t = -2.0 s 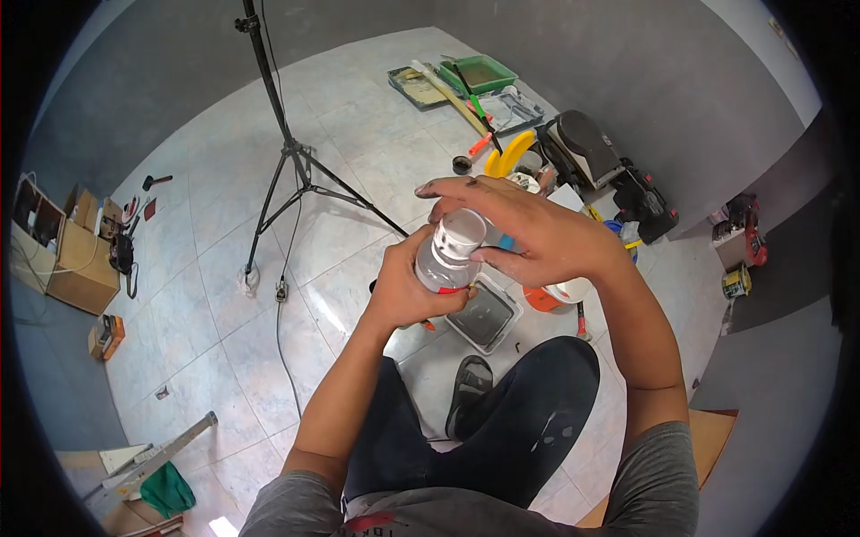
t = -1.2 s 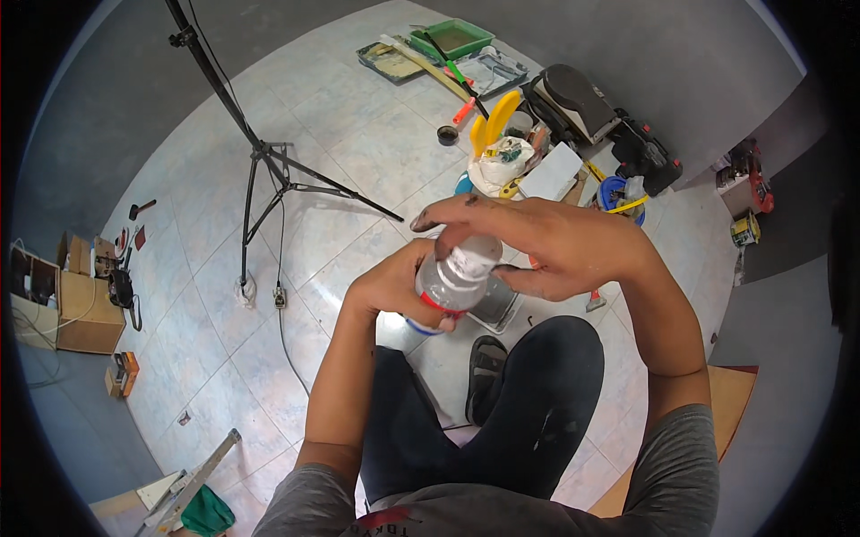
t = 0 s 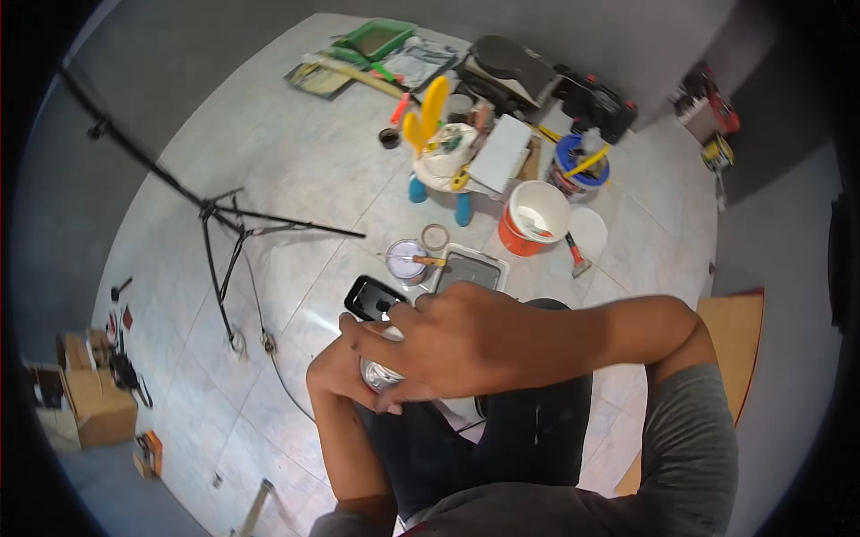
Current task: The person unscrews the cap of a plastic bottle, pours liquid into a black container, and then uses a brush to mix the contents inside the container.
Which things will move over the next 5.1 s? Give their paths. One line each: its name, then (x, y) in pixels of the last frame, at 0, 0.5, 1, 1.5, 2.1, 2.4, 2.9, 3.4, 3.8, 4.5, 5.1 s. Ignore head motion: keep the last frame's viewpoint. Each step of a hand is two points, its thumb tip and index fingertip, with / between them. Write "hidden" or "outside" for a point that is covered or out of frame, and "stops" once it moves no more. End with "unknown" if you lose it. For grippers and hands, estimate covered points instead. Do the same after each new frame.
clear plastic bottle with red label: (382, 368) (394, 336) (390, 297) (399, 284) (415, 300) (420, 307) (433, 311) (423, 312) (419, 310) stops
white bottle cap: (387, 352) (444, 249) (525, 296) (525, 302) hidden hidden hidden hidden hidden hidden hidden
left hand: (391, 410)/(402, 345) (405, 389)/(416, 309) (432, 318)/(385, 258) (433, 296)/(380, 254) (440, 299)/(392, 261) (448, 310)/(402, 271) (455, 311)/(419, 271) (455, 313)/(412, 274) (453, 312)/(407, 274) stops
right hand: (414, 389)/(354, 339) (468, 282)/(422, 204) (517, 303)/(529, 282) (517, 278)/(527, 268) (440, 321)/(424, 275) (431, 331)/(426, 277) (419, 297)/(431, 277) (419, 290)/(428, 274) (413, 283)/(425, 271) (408, 283)/(418, 269) (405, 280)/(411, 262)

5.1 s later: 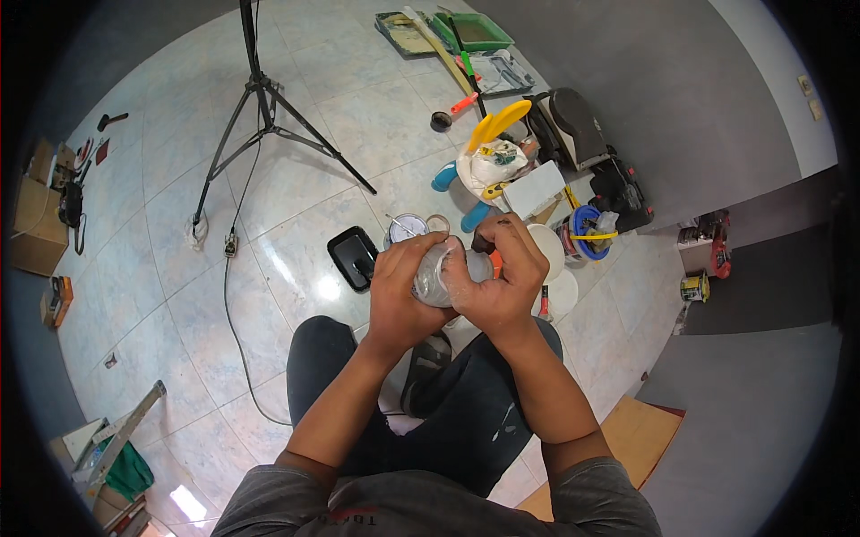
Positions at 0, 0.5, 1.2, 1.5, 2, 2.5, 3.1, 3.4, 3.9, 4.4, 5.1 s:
clear plastic bottle with red label: (442, 275) (445, 271) (448, 261) (448, 258) (447, 250) (450, 242) (449, 241) (452, 239) (448, 236) stops
left hand: (462, 293)/(443, 237) (462, 285)/(444, 232) (459, 276)/(441, 226) (464, 274)/(441, 223) (465, 270)/(439, 218) (466, 260)/(442, 208) (466, 260)/(441, 205) (468, 257)/(444, 203) (463, 257)/(440, 203) (466, 257)/(439, 203) (459, 248)/(436, 198)
right hand: (455, 246)/(473, 233) (450, 246)/(477, 232) (429, 264)/(477, 230) (427, 259)/(473, 227) (429, 249)/(475, 211) (438, 241)/(478, 205) (437, 237)/(480, 207) (440, 236)/(481, 198) (433, 238)/(454, 218) (433, 234)/(477, 198) (438, 217)/(466, 199)

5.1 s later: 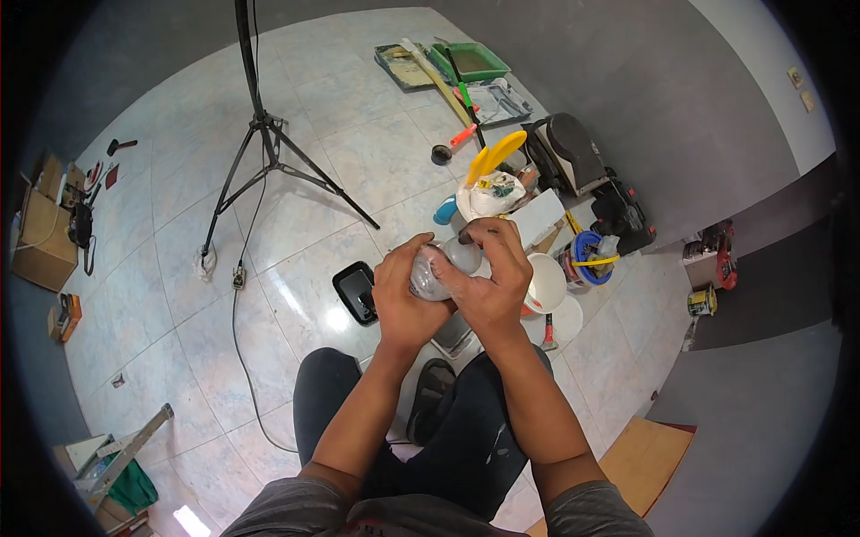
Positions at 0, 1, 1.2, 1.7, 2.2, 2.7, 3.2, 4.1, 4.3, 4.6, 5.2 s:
clear plastic bottle with red label: (438, 270) (438, 256) (439, 255) (441, 260) (439, 260) (417, 267) (434, 307) (478, 360) stops
left hand: (455, 284)/(430, 237) (451, 258)/(431, 226) (449, 257)/(431, 224) (456, 263)/(436, 225) (453, 264)/(436, 226) (438, 284)/(421, 236) (446, 327)/(443, 282) (487, 373)/(491, 334) (488, 374)/(494, 335) (487, 375)/(494, 334) (480, 375)/(490, 332)
right hand: (431, 257)/(457, 239) (444, 239)/(466, 224) (447, 239)/(467, 225) (451, 236)/(468, 228) (452, 237)/(467, 234) (443, 260)/(451, 244) (464, 317)/(477, 297) (506, 376)/(517, 354) stops

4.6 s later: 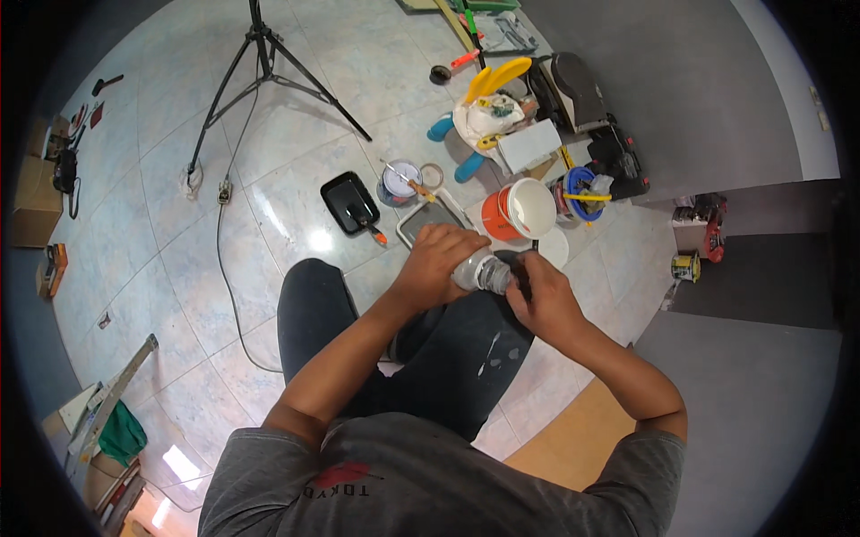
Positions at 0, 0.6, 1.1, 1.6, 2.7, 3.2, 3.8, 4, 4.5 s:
clear plastic bottle with red label: (476, 270) (471, 266) (471, 265) (472, 267) (469, 263) (466, 264) (446, 274) stops
small dark blade: (521, 282) (510, 274) (510, 275) hidden hidden (520, 284) (501, 292) (499, 294) (492, 296)
left hand: (475, 286)/(485, 241) (468, 284)/(481, 238) (467, 283)/(481, 237) (465, 278)/(482, 239) (463, 280)/(478, 238) (460, 277)/(473, 236) (440, 278)/(452, 240) stops
right hand: (506, 282)/(515, 259) (499, 281)/(508, 258) (499, 283)/(505, 258) (504, 286)/(505, 268) (511, 294)/(504, 280) (511, 287)/(507, 265) (483, 284)/(490, 271) stops

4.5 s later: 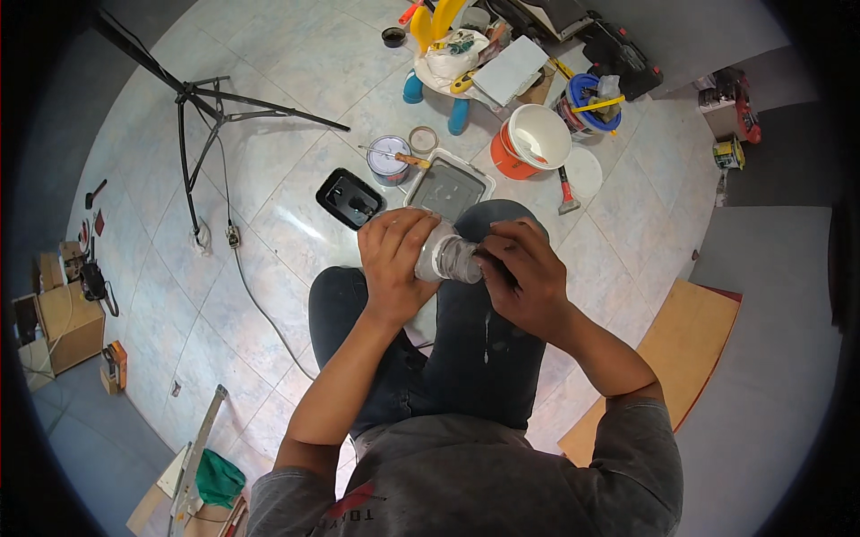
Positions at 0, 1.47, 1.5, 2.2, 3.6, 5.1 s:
clear plastic bottle with red label: (441, 255) (428, 260) (427, 258) (398, 247) (432, 255) (434, 253)
left hand: (443, 259)/(438, 218) (440, 263)/(424, 226) (439, 263)/(424, 226) (436, 253)/(369, 217) (441, 280)/(438, 222) (441, 279)/(446, 220)
right hand: (482, 259)/(485, 244) (475, 268)/(481, 249) (475, 268)/(480, 249) (427, 277)/(451, 215) (478, 261)/(464, 239) (477, 261)/(471, 238)

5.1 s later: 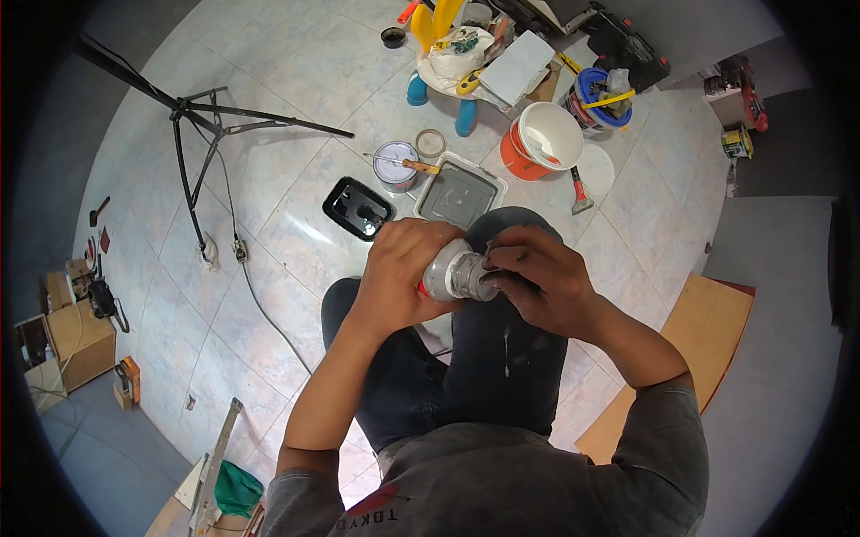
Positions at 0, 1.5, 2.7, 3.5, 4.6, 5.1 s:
right hand: (496, 280)/(489, 259) (491, 272)/(489, 258) (499, 274)/(478, 252) (484, 274)/(474, 247) (497, 277)/(494, 252) (504, 276)/(492, 243)

